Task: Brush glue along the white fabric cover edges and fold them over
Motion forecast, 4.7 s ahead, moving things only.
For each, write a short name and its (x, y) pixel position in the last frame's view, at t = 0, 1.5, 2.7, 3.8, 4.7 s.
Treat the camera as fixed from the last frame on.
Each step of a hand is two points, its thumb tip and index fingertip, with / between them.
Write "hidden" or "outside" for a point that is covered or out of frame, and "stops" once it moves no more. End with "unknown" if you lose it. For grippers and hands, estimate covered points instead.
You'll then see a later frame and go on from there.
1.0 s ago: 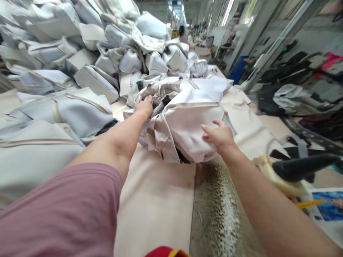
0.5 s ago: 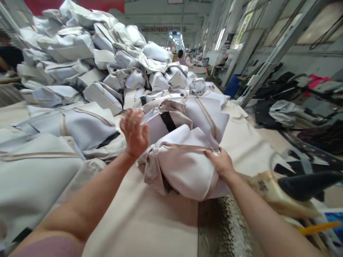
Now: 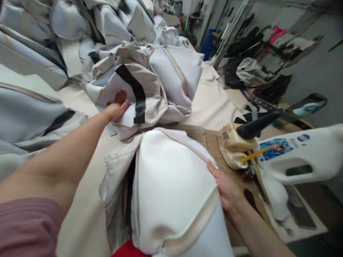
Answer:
white fabric cover with grey lining: (166, 193) hidden (174, 194) (171, 196) (169, 195)
white fabric cover with black strip: (129, 91) (134, 101) stops
yellow-handled glue brush: (255, 154) (285, 168) (303, 180) (241, 159) (229, 168)
right hand: (205, 165)/(201, 169) (262, 160)/(257, 162) (268, 168)/(263, 167) (219, 154)/(219, 159) (214, 165)/(216, 170)

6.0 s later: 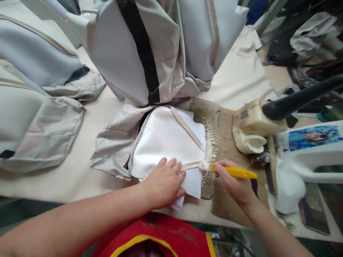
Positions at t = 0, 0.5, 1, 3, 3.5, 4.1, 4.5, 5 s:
white fabric cover with grey lining: (154, 148) (155, 148) (157, 149) (172, 152) (168, 154) (166, 156) (165, 155) (164, 148)
yellow-handled glue brush: (229, 171) (227, 170) (225, 183) (292, 196) (225, 111) (230, 130) (233, 143) (240, 156)
left hand: (186, 192)/(183, 176) (185, 192)/(181, 178) (184, 192)/(181, 178) (206, 133)/(206, 124) (202, 142)/(201, 129) stops
right hand: (215, 162)/(215, 171) (218, 167)/(216, 172) (214, 176)/(212, 184) (268, 174)/(260, 173) (218, 112)/(215, 116) unknown

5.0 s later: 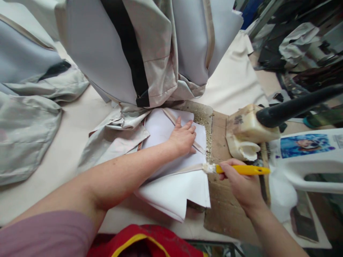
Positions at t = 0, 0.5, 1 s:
yellow-handled glue brush: (236, 169) (229, 178) (227, 204)
left hand: (196, 152)/(195, 137) (189, 182)/(191, 176) (189, 184)/(191, 175)
right hand: (219, 162)/(219, 171) (215, 169)/(215, 177) (212, 191)/(213, 202)

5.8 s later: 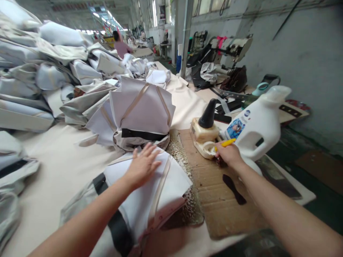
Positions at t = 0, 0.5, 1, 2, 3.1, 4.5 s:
white fabric cover with black strip: (131, 200) (136, 206) (135, 209) (132, 216) (150, 192) (142, 190)
yellow-handled glue brush: (223, 145) (237, 146) (240, 154) (232, 172) (213, 178) (185, 141)
left hand: (167, 167)/(170, 157) (120, 167)/(118, 164) unknown
right hand: (219, 144)/(219, 148) (225, 146)/(224, 148) (226, 150)/(226, 154) (217, 168)/(216, 168) (199, 174)/(197, 169) (181, 142)/(181, 147)

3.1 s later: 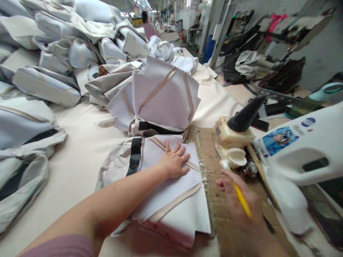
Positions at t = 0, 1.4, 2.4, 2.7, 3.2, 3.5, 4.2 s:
white fabric cover with black strip: (158, 186) (151, 183) (151, 179) (150, 180) (150, 179) stops
yellow-handled glue brush: (239, 193) (205, 139) (224, 177) (223, 178) (224, 178) (228, 195) (243, 253)
left hand: (189, 169)/(190, 156) (195, 224)/(194, 196) (194, 232)/(194, 200) stops
right hand: (220, 183)/(217, 176) (201, 140)/(200, 146) (210, 172)/(211, 180) (212, 171)/(212, 178) (212, 171)/(211, 177) unknown

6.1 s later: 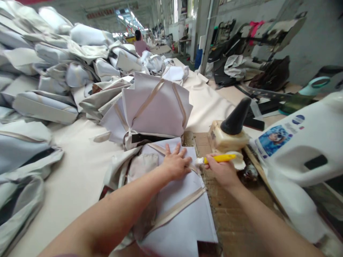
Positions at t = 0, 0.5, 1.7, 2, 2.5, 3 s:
white fabric cover with black strip: (163, 196) (162, 192) (161, 196) (161, 195) (160, 193) (155, 188)
yellow-handled glue brush: (215, 159) (209, 154) (216, 168) (217, 165) (218, 171) (222, 192)
left hand: (192, 171)/(192, 160) (190, 171)/(188, 159) (189, 172)/(190, 161) (189, 172)/(190, 159) (190, 172)/(191, 159) (200, 221)/(195, 212)
right hand: (207, 153)/(206, 159) (201, 153)/(203, 159) (206, 166)/(208, 174) (207, 162)/(207, 170) (210, 171)/(211, 179) (211, 185)/(213, 195)

